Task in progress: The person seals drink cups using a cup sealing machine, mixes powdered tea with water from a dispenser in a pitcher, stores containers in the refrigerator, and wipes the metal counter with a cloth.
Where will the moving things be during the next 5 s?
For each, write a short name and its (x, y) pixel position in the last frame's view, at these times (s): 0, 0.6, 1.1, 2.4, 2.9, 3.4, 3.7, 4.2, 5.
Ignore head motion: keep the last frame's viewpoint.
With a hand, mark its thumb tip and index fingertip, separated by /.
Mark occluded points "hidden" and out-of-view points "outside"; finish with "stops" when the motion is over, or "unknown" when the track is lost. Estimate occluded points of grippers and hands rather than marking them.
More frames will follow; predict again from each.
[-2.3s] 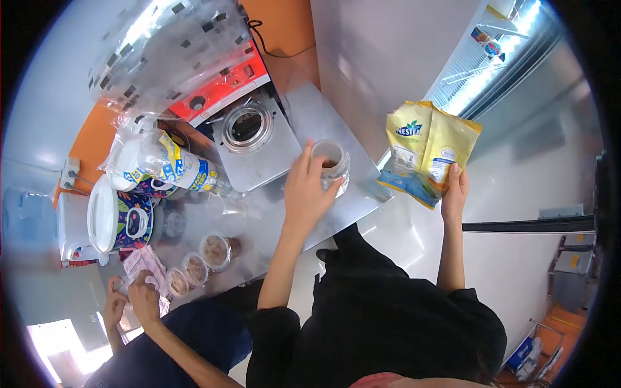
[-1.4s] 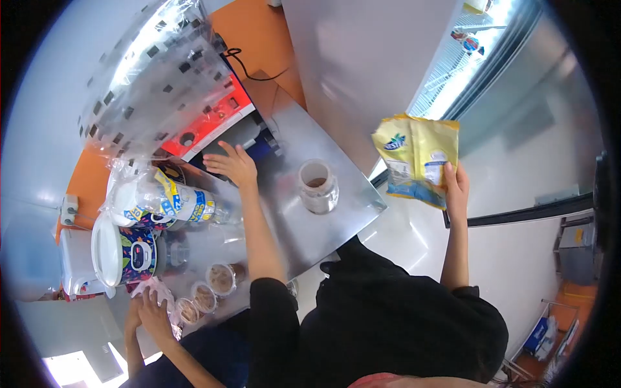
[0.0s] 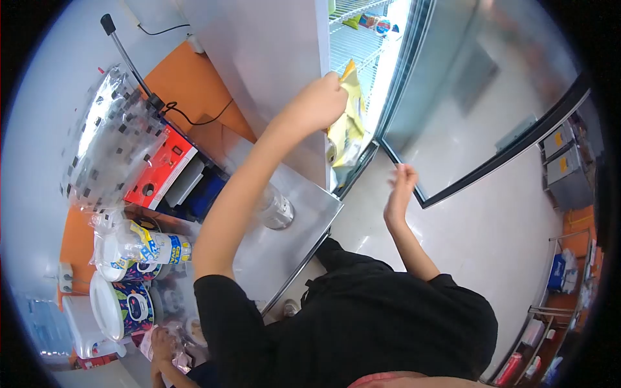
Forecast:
yellow Nestea powder pouch: (347, 121) (337, 186) (360, 209) (507, 185) (469, 200) (312, 133) (282, 132) (267, 139) (259, 142)
left hand: (339, 87)/(336, 89) (328, 137)/(323, 116) (383, 212)/(388, 199) (511, 215)/(505, 205) (482, 211)/(483, 207) (324, 205)/(295, 189) (220, 195)/(214, 182) (236, 196)/(235, 191) (241, 199)/(238, 194)
right hand: (398, 169)/(394, 168) (339, 209)/(343, 199) (397, 226)/(401, 203) (521, 203)/(521, 197) (481, 195)/(473, 188) (361, 141)/(348, 145) (331, 125)/(326, 119) (314, 113)/(313, 101) (291, 101)/(293, 93)

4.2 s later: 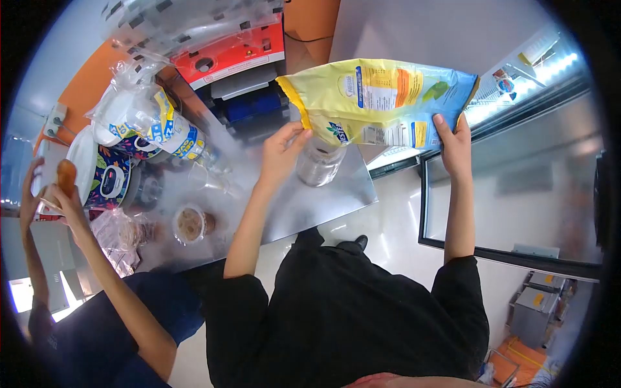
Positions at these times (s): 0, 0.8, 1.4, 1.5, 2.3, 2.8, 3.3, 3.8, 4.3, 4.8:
yellow Nestea powder pouch: (380, 103) (372, 100) (363, 102) (368, 104) (356, 93) (353, 94) (353, 92) (351, 100) (351, 99) (355, 97)
left hand: (309, 134)/(309, 126) (311, 140)/(308, 132) (302, 145)/(305, 146) (302, 147)/(304, 147) (331, 147)/(319, 126) (323, 136)/(312, 122) (331, 136)/(320, 121) (324, 146)/(314, 125) (323, 143)/(309, 124) (319, 141)/(304, 120)
right hand: (438, 116)/(439, 104) (432, 91)/(432, 84) (433, 74)/(425, 71) (434, 73)/(426, 70) (430, 74)/(431, 74) (426, 82)/(429, 78) (427, 68)/(421, 67) (423, 80)/(422, 79) (422, 84)/(421, 81) (426, 83)/(427, 85)

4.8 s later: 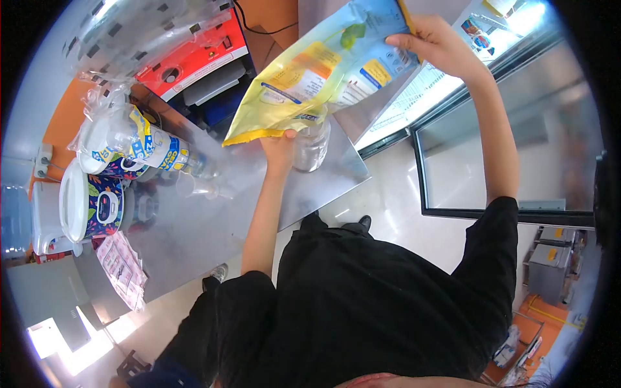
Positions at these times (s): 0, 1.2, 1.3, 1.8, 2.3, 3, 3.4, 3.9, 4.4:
yellow Nestea powder pouch: (320, 74) (333, 78) (333, 78) (337, 75) (340, 73) (339, 70) (324, 67) stops
left hand: (294, 126)/(277, 108) (302, 127)/(282, 112) (300, 127)/(280, 110) (306, 121)/(287, 107) (296, 109)/(283, 101) (290, 105)/(277, 96) (287, 113)/(266, 104) (284, 118)/(264, 108) (284, 122)/(268, 112)
right hand: (389, 45)/(392, 47) (385, 49)/(389, 23) (385, 51)/(389, 26) (382, 51)/(384, 28) (387, 49)/(397, 17) (414, 60)/(394, 46) (429, 40)/(387, 19) (417, 34)/(361, 14) (412, 26)/(372, 5)

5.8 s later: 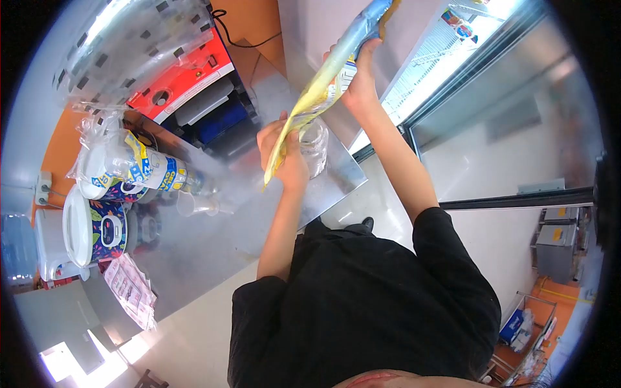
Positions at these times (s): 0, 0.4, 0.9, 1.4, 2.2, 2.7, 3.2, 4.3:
yellow Nestea powder pouch: (325, 85) (320, 84) (309, 84) (309, 84) (319, 86) (311, 80) (323, 92) (305, 72)
left hand: (288, 131)/(283, 127) (298, 130)/(284, 128) (292, 133)/(274, 130) (302, 131)/(282, 125) (301, 134)/(283, 125) (297, 131)/(280, 119) (297, 135)/(284, 124) (278, 132)/(267, 122)
right hand: (377, 46)/(335, 41) (373, 48)/(328, 51) (372, 28)/(329, 23) (369, 39)/(329, 30) (353, 65)/(345, 49) (346, 66)/(334, 50) (333, 100)/(327, 80) (375, 49)/(359, 40)

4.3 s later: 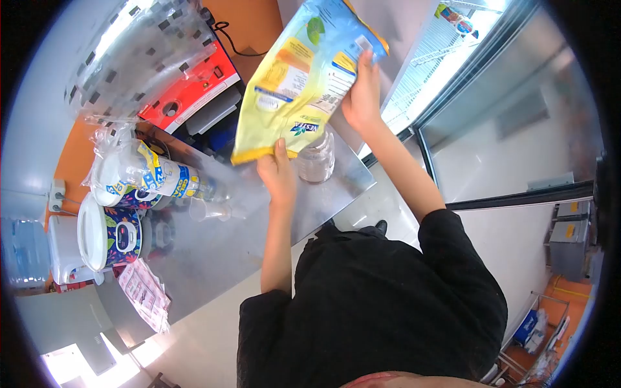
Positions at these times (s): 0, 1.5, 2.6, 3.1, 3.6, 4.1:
yellow Nestea powder pouch: (306, 80) (244, 145) (193, 328) (204, 322) (226, 317) (274, 297)
dark red cloth: hidden hidden (114, 268) (137, 310) (258, 227) (370, 171)
left hand: (284, 139)/(273, 130) (158, 204)/(159, 184) (182, 332)/(182, 331) (177, 327)/(178, 329) (194, 324)/(195, 324) (237, 306)/(238, 305)
right hand: (371, 53)/(356, 45) (343, 192)/(359, 138) (116, 273)/(117, 270) (135, 286)/(132, 284) (236, 229)/(237, 208) (362, 160)/(364, 149)

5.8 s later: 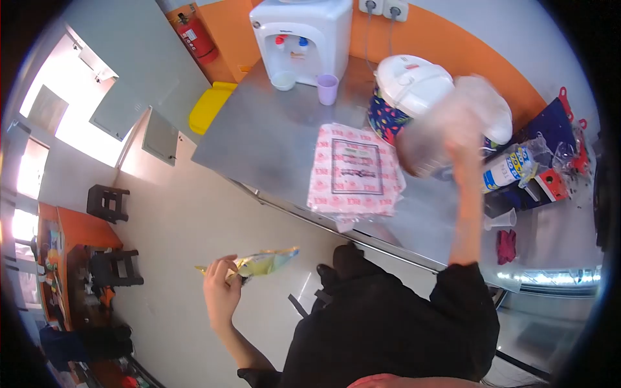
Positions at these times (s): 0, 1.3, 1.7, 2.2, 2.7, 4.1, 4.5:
yellow Nestea powder pouch: (254, 264) (199, 77) (241, 69) (207, 62) (248, 75) (248, 51) (249, 53)
clear plastic shaker jar: (444, 131) (255, 102) (255, 102) (255, 102) (289, 64) (275, 87) (275, 89)
white plastic cup: (283, 81) (292, 85) (299, 110) (288, 102) stops
left hand: (236, 276)/(234, 270) (180, 77)/(183, 74) (229, 62)/(230, 60) (198, 64)/(206, 55) (265, 50)/(282, 35) (278, 49)/(288, 42) (278, 51)/(285, 46)
right hand: (448, 136)/(456, 115) (293, 87)/(301, 86) (301, 115)/(311, 113) (236, 101)/(264, 77) (263, 63)/(293, 59) stops

